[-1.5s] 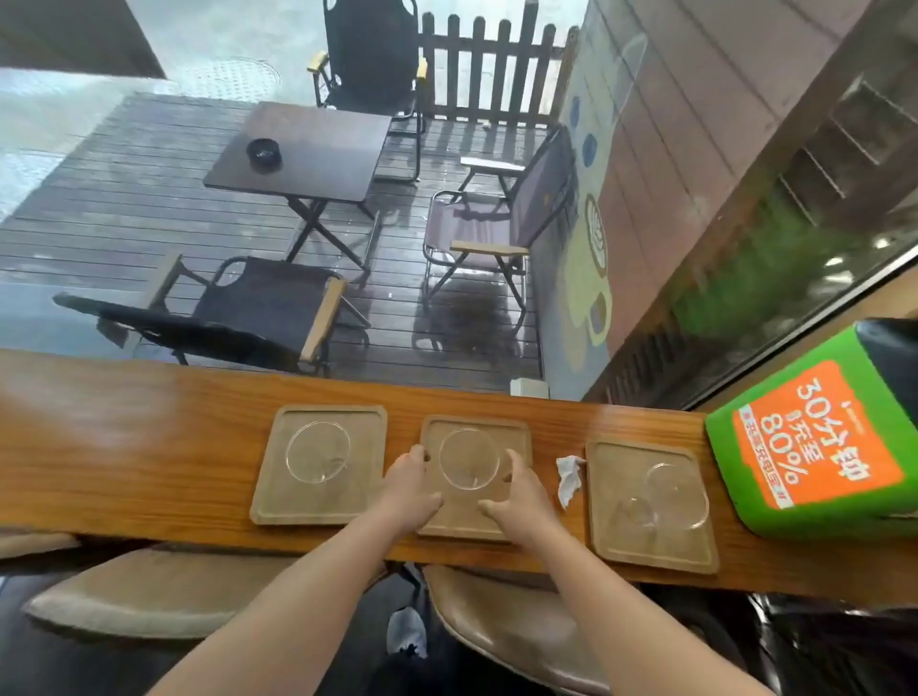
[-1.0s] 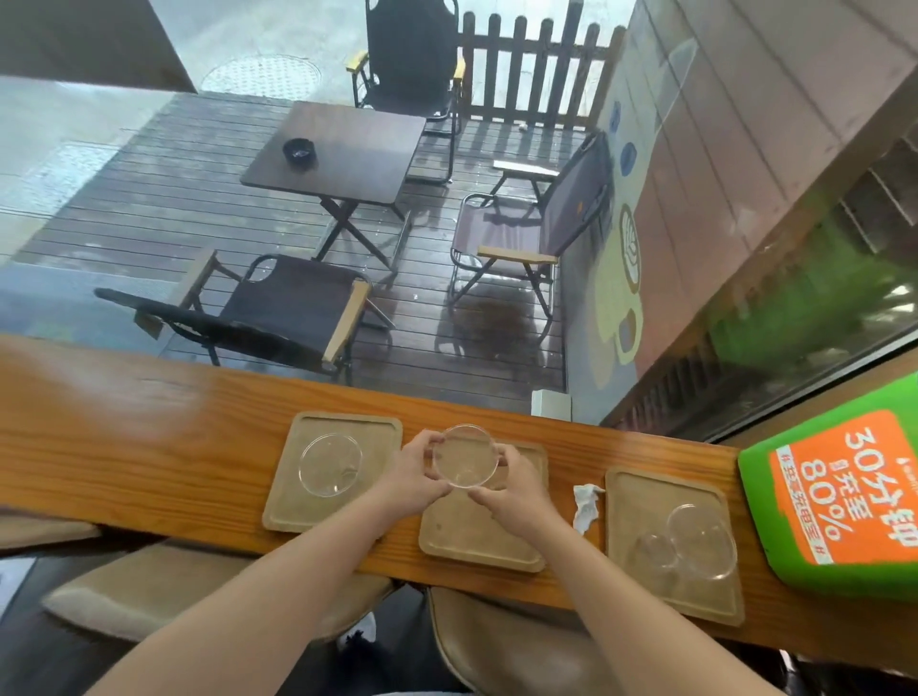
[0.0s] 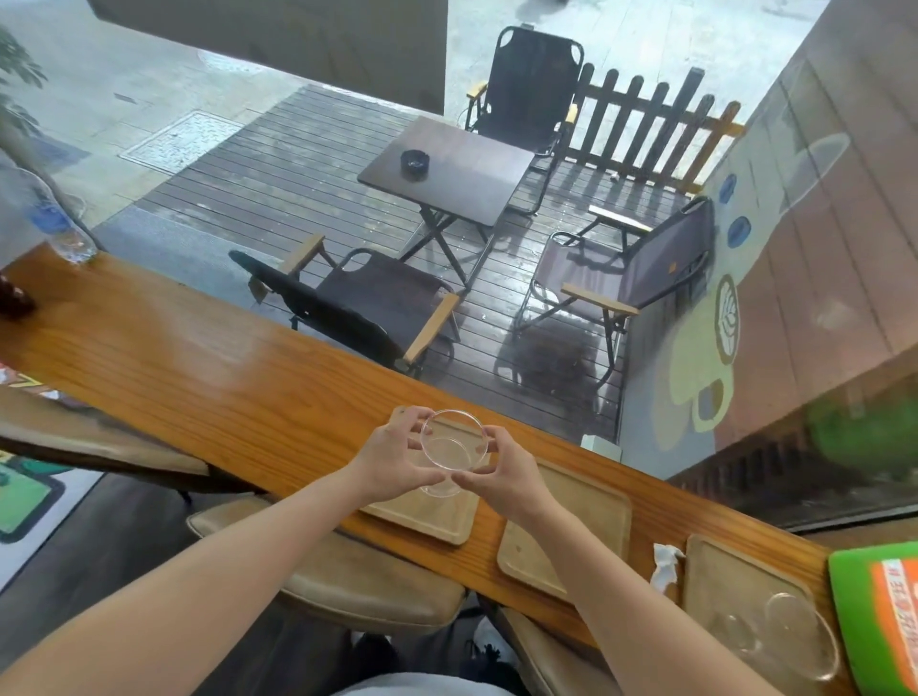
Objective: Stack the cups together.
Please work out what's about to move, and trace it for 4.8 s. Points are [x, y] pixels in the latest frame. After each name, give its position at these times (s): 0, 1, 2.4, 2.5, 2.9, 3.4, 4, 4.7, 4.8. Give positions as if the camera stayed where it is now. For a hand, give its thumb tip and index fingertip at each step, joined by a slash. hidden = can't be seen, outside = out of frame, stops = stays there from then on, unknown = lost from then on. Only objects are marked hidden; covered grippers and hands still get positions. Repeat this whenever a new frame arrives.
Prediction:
clear plastic cup: [453, 445] [440, 468] stops
clear plastic cup: [782, 636] [782, 636] [782, 636] [782, 636] [777, 628] [681, 521] [478, 431] [442, 434] [443, 434]
left hand: [453, 475]/[440, 413] [406, 488]/[421, 419] [751, 659]/[740, 643] [747, 651]/[741, 619] [763, 645]/[758, 591] [677, 545]/[666, 503] [486, 454]/[458, 413] [445, 459]/[424, 404] [443, 458]/[425, 405]
right hand: [448, 474]/[473, 427] [448, 492]/[463, 447] outside/[838, 687] [806, 694]/[839, 664] [786, 668]/[810, 648] [679, 553]/[709, 525] [481, 459]/[500, 424] [446, 461]/[463, 423] [445, 460]/[462, 425]

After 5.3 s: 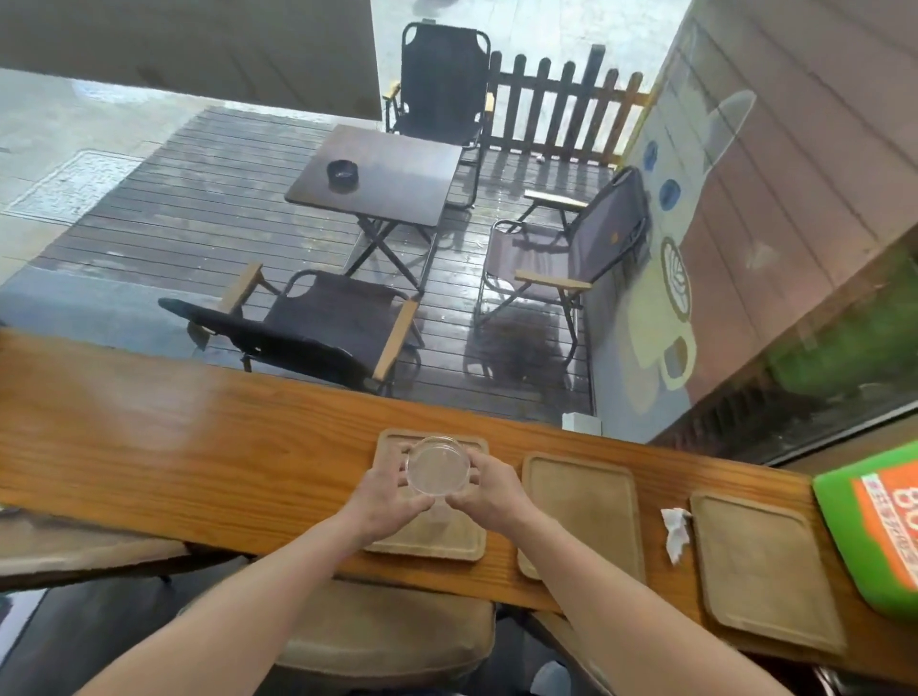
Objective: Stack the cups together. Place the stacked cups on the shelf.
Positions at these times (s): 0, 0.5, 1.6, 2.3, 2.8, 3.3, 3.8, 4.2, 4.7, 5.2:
clear plastic cup: [438, 471] [438, 479] [684, 515] outside outside outside outside outside outside outside
clear plastic cup: [438, 475] [438, 483] [676, 520] outside outside outside outside outside outside outside
clear plastic cup: [438, 466] [437, 474] [699, 515] outside outside outside outside outside outside outside
left hand: [439, 499]/[420, 449] [445, 509]/[428, 453] [693, 572]/[692, 503] outside outside outside outside outside outside outside
right hand: [443, 498]/[441, 456] [439, 512]/[448, 465] [683, 569]/[705, 514] outside outside outside outside unknown

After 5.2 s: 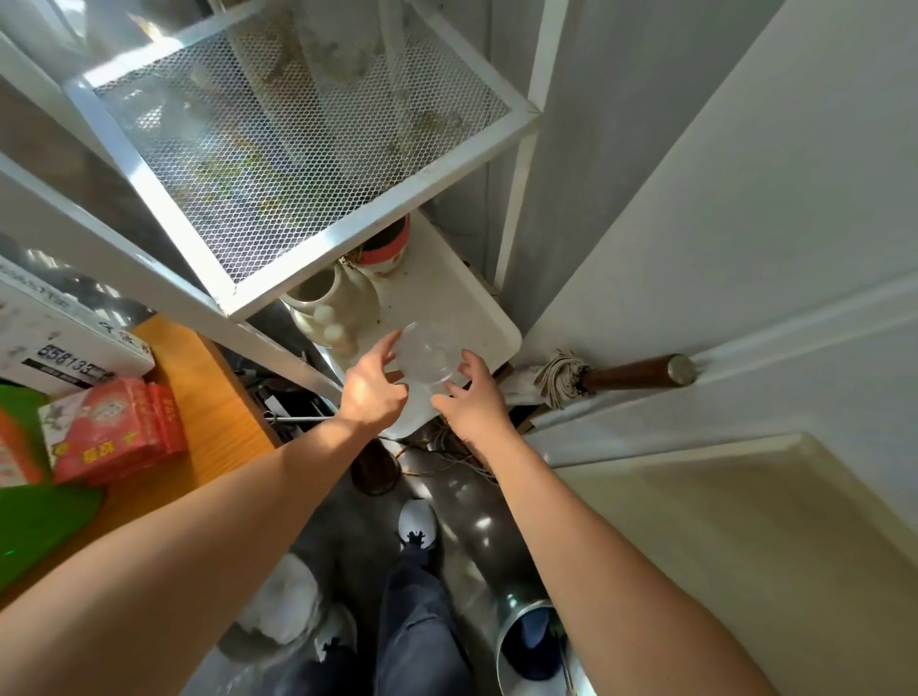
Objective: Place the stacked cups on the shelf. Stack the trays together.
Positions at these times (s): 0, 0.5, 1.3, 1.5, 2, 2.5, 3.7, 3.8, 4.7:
left hand: [400, 389]/[396, 328] [388, 387]/[392, 360] outside outside outside outside outside outside outside
right hand: [433, 400]/[457, 351] [438, 405]/[452, 370] outside outside outside outside outside outside outside

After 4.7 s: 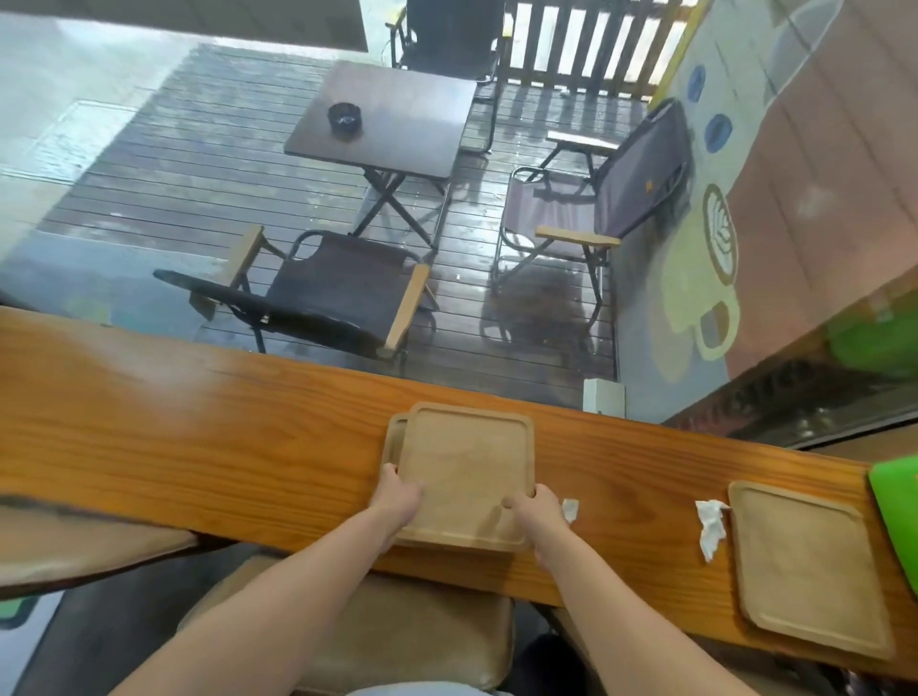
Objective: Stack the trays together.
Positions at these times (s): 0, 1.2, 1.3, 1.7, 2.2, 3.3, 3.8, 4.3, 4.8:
square wooden tray: [465, 476] [446, 478] [445, 477] [425, 470] stops
square wooden tray: [808, 567] [808, 567] [808, 567] [808, 567] [808, 567] [803, 593] [649, 511] [482, 475] [448, 473]
left hand: [421, 479]/[393, 465] [397, 497]/[382, 489] [396, 497]/[387, 492] [488, 479]/[484, 461] [736, 569]/[731, 563] [771, 594]/[734, 562] [607, 514]/[590, 485] [433, 484]/[414, 457] [402, 482]/[388, 469]
right hand: [508, 500]/[519, 492] [479, 505]/[504, 487] [479, 508]/[506, 488] [553, 514]/[557, 508] [822, 610]/[810, 616] [879, 635]/[896, 658] [695, 539]/[704, 543] [515, 500]/[544, 500] [475, 492]/[513, 489]

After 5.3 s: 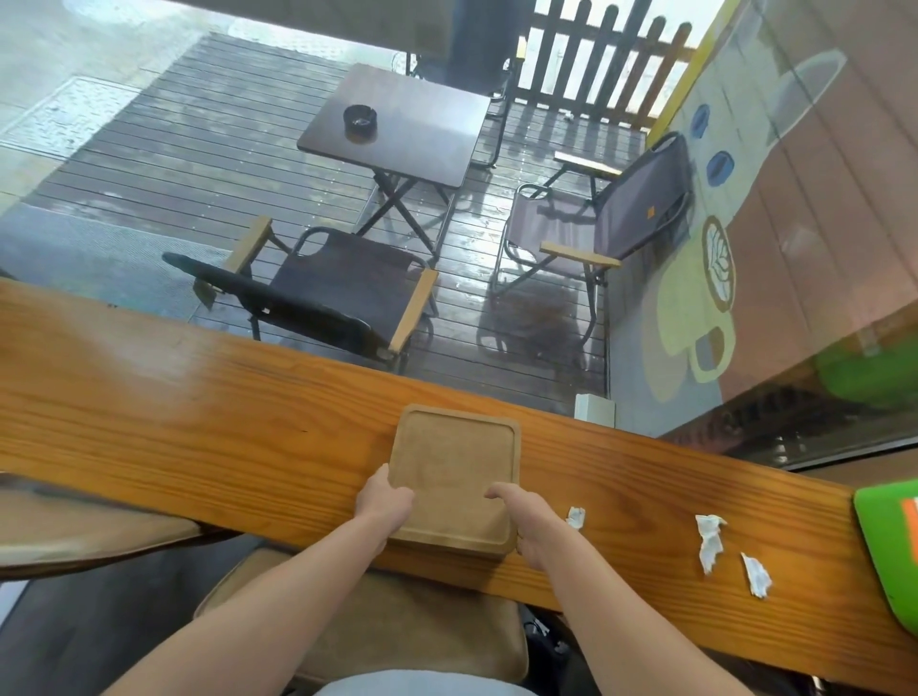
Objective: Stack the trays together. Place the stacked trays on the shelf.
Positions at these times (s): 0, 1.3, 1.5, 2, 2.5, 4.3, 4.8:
square wooden tray: [450, 547] hidden hidden outside outside outside outside
square wooden tray: [455, 478] [701, 555] outside outside outside outside outside
left hand: [405, 489]/[390, 464] [694, 496]/[636, 490] [901, 638]/[798, 611] outside outside unknown
right hand: [484, 494]/[507, 499] [758, 592]/[736, 579] outside outside outside outside outside

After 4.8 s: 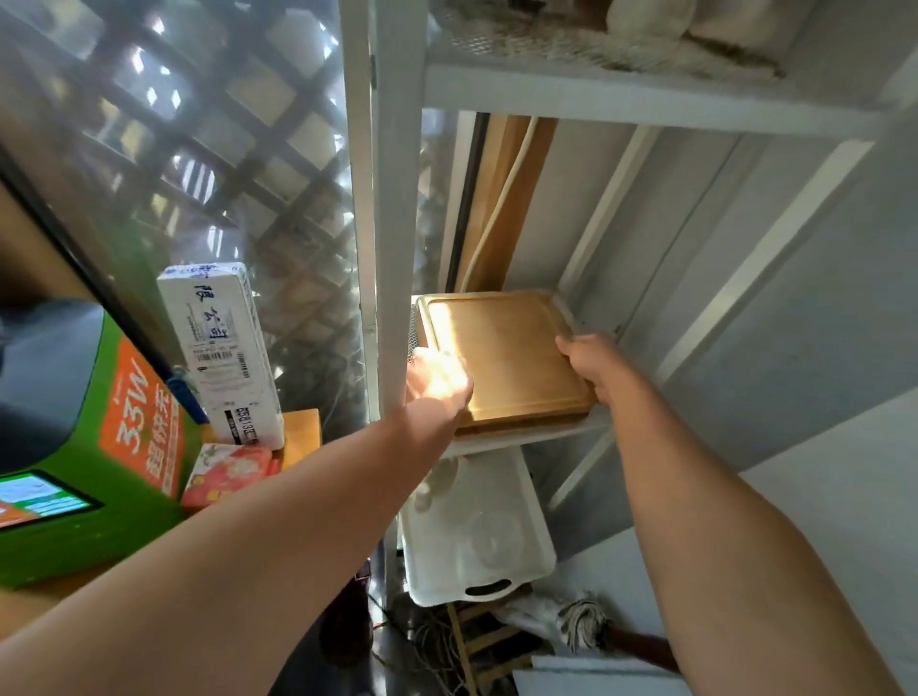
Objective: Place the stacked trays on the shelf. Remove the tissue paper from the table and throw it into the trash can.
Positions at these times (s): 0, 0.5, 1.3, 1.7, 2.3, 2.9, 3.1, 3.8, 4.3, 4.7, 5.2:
square wooden tray: [516, 418] [522, 428] [420, 393] [420, 393] hidden hidden hidden hidden hidden hidden hidden
square wooden tray: [516, 425] [523, 433] [398, 413] [398, 413] hidden hidden hidden hidden hidden hidden hidden
square wooden tray: [503, 357] [502, 363] [459, 364] stops
right hand: [553, 334]/[555, 347] [549, 339]/[577, 341] [88, 685]/outside outside outside outside outside outside outside outside outside

